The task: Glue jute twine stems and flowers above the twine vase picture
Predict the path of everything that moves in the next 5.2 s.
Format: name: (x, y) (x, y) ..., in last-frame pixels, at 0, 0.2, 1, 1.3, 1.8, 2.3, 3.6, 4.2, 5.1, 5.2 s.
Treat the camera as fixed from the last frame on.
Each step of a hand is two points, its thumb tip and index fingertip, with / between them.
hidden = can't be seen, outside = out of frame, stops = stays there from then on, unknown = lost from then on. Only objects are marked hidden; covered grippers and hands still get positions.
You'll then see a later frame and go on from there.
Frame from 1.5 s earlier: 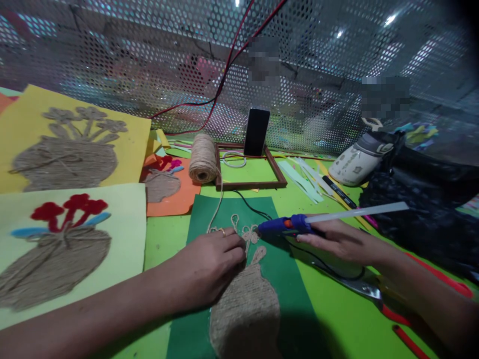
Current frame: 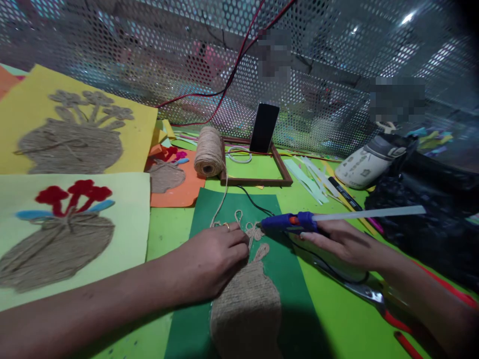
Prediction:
blue hot glue gun: (299, 221) (302, 222) (299, 226) (303, 224) (301, 224) (301, 221) (299, 224) (300, 221) (320, 206) (322, 199)
right hand: (303, 238)/(306, 246) (306, 240)/(307, 245) (304, 242)/(304, 247) (308, 241)/(307, 247) (306, 242)/(306, 245) (304, 239)/(310, 247) (302, 240)/(307, 248) (304, 239)/(301, 243) (319, 222)/(314, 227) (322, 216)/(312, 214)

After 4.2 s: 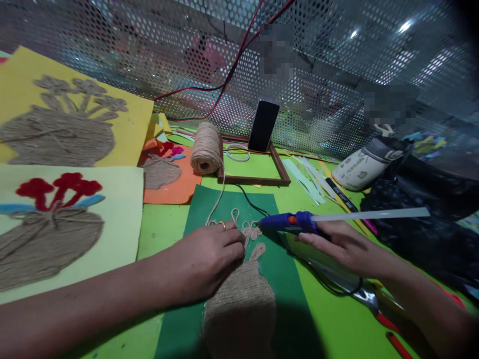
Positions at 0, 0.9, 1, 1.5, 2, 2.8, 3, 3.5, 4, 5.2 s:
blue hot glue gun: (298, 221) (318, 207) (320, 200) (287, 194) (286, 186) stops
jute twine strand: (213, 211) (211, 212) (211, 211) (217, 190) (213, 189) (215, 197) (214, 197) (214, 186) (244, 212) (268, 210)
left hand: (241, 258)/(242, 262) (241, 258)/(239, 264) (241, 258)/(239, 264) (206, 225)/(219, 232) (214, 226)/(210, 231) (199, 222)/(204, 228) (203, 220)/(197, 228) (207, 215)/(212, 219) (246, 216)/(242, 218) (267, 211)/(264, 209)
right hand: (302, 240)/(298, 243) (317, 223)/(312, 228) (320, 217)/(310, 214) (300, 201)/(287, 187) (298, 197)/(287, 182) (253, 240)/(240, 236) (261, 252)/(246, 245) (270, 233)/(257, 234) (261, 223)/(263, 229) (262, 219)/(270, 223)

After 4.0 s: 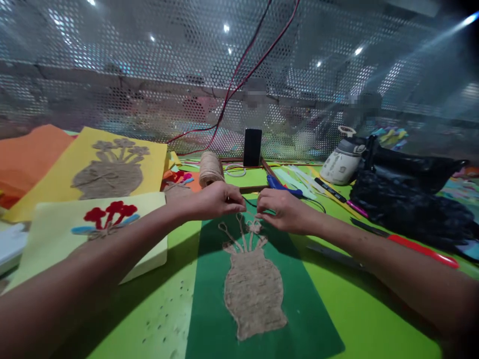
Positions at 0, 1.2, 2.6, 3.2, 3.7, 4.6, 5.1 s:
jute twine strand: (244, 208) (262, 205) (253, 217) stops
left hand: (245, 210)/(243, 214) (261, 205)/(260, 205) (249, 220)/(258, 225) (250, 222)/(257, 228) (251, 223)/(259, 226) (251, 218)/(257, 221) (252, 215)/(251, 219)

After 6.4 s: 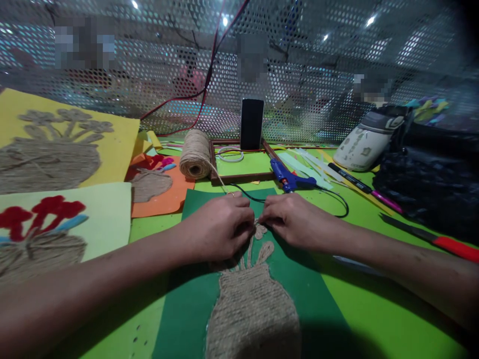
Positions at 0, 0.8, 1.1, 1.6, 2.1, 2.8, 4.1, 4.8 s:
left hand: (253, 228)/(250, 233) (255, 227)/(251, 232) (255, 228)/(252, 232) (255, 227)/(251, 233) (254, 225)/(251, 235) (253, 221)/(248, 229) (252, 215)/(249, 220) (258, 215)/(254, 218)
right hand: (267, 220)/(261, 232) (266, 220)/(262, 229) (268, 223)/(271, 237) (265, 225)/(261, 234) (267, 225)/(260, 233) (268, 221)/(257, 229) (266, 214)/(275, 215) (275, 222)/(302, 236)

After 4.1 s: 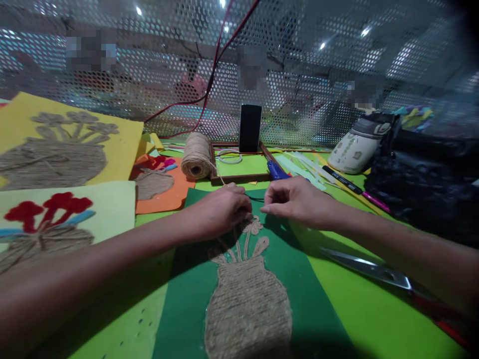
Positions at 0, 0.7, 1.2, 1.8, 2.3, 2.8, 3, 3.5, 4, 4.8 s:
jute twine strand: (253, 216) (253, 216) (256, 217) (255, 214) (251, 217) (250, 205) (249, 203) (252, 202) (254, 204) (254, 206)
left hand: (249, 212)/(246, 217) (254, 213)/(251, 216) (257, 214)/(255, 217) (255, 214)/(255, 214) (239, 208)/(251, 213) (240, 230)/(250, 231) (241, 227)/(248, 230) (247, 234)/(248, 235) (249, 228)/(253, 233) (251, 229)/(251, 233)
right hand: (261, 210)/(270, 211) (269, 217)/(294, 229) (270, 216)/(283, 224) (258, 226)/(252, 232) (259, 224)/(248, 228) (265, 209)/(253, 211) (262, 211)/(254, 218) (260, 212)/(263, 220) (261, 214)/(268, 221) (265, 215)/(269, 222)

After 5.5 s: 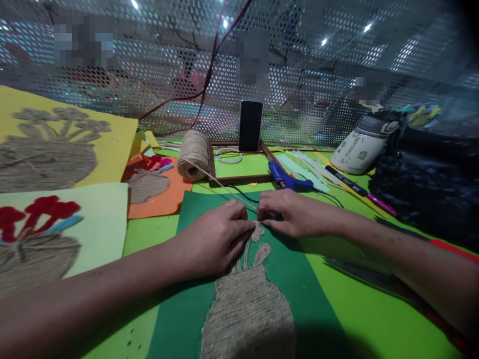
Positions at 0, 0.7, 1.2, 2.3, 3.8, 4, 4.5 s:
blue hot glue gun: (284, 178) (284, 178) (284, 178) (338, 200) (307, 216) stops
jute twine strand: (252, 210) (252, 203) (252, 202) (251, 200) (244, 218) stops
left hand: (252, 234)/(258, 233) (250, 236)/(245, 243) (248, 239)/(244, 241) (245, 196)/(254, 195) (242, 214)/(238, 219) (237, 214)/(235, 219) (234, 215)/(234, 219)
right hand: (267, 221)/(266, 226) (287, 194)/(283, 198) (314, 189)/(309, 182) (326, 216)/(317, 207) (301, 230)/(295, 227) stops

